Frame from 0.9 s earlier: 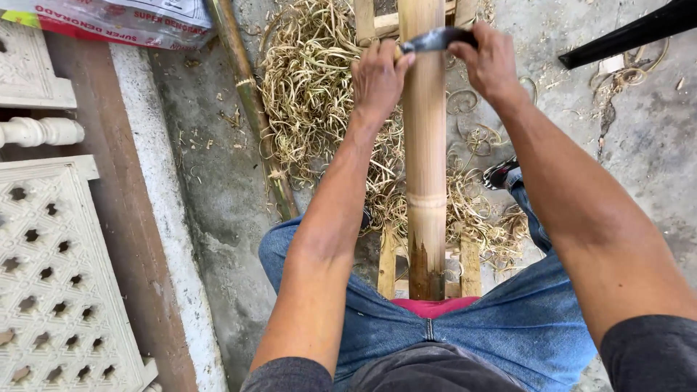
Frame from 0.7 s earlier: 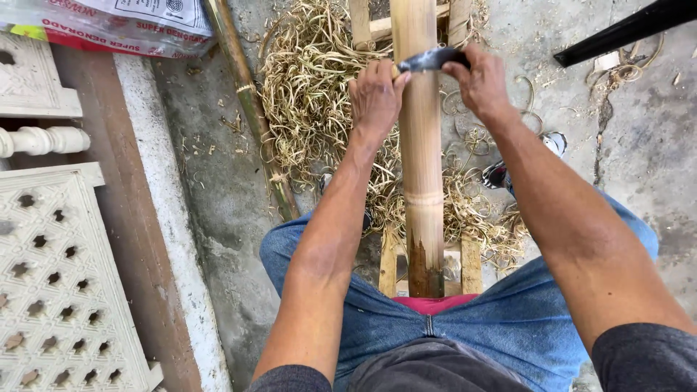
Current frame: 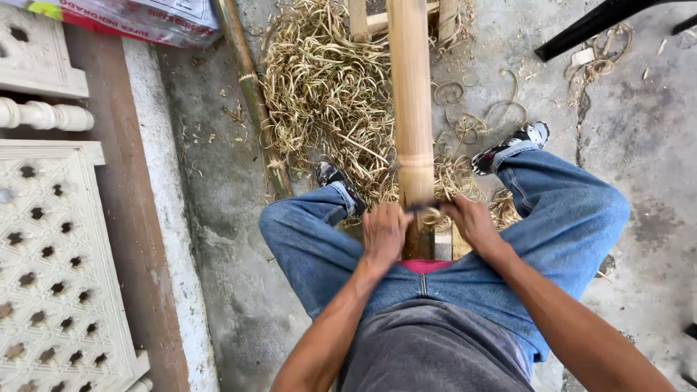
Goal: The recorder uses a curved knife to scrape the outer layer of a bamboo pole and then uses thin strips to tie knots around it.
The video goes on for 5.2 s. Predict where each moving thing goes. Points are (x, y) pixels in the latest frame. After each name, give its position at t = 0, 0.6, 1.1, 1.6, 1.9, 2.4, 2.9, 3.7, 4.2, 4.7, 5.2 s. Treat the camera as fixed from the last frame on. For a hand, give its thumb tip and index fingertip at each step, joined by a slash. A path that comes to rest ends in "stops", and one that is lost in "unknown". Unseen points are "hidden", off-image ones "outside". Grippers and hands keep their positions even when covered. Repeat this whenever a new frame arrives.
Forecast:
curved knife with wooden handle: (423, 206) (423, 113) (416, 226) (410, 197) (411, 200) (415, 233) (411, 184) (418, 185) (414, 178) (417, 230) (432, 174)
left hand: (412, 216)/(398, 218) (402, 129)/(390, 131) (401, 232)/(388, 231) (395, 206)/(384, 206) (396, 208)/(385, 208) (397, 239)/(385, 237) (396, 196)/(383, 190) (400, 195)/(387, 190) (397, 192)/(386, 194) (399, 240)/(382, 240) (417, 189)/(399, 188)
right hand: (446, 207)/(453, 210) (436, 117)/(450, 116) (440, 237)/(439, 234) (431, 200)/(445, 203) (434, 207)/(449, 210) (437, 243)/(444, 246) (432, 189)/(450, 192) (441, 193)/(456, 196) (439, 185)/(451, 190) (441, 231)/(455, 234) (448, 177)/(465, 173)

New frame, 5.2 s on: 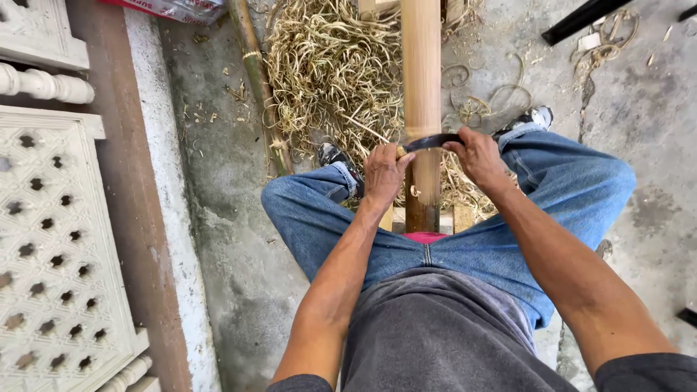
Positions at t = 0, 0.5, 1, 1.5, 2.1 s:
curved knife with wooden handle: (429, 142) (431, 142) (426, 206) (285, 139) (235, 167)
left hand: (414, 155)/(397, 155) (414, 154)/(399, 156) (413, 215)/(396, 214) (306, 179)/(302, 182) (264, 187)/(267, 198)
right hand: (444, 145)/(461, 141) (449, 148)/(456, 153) (448, 206)/(461, 207) (402, 215)/(402, 191) (434, 203)/(446, 202)

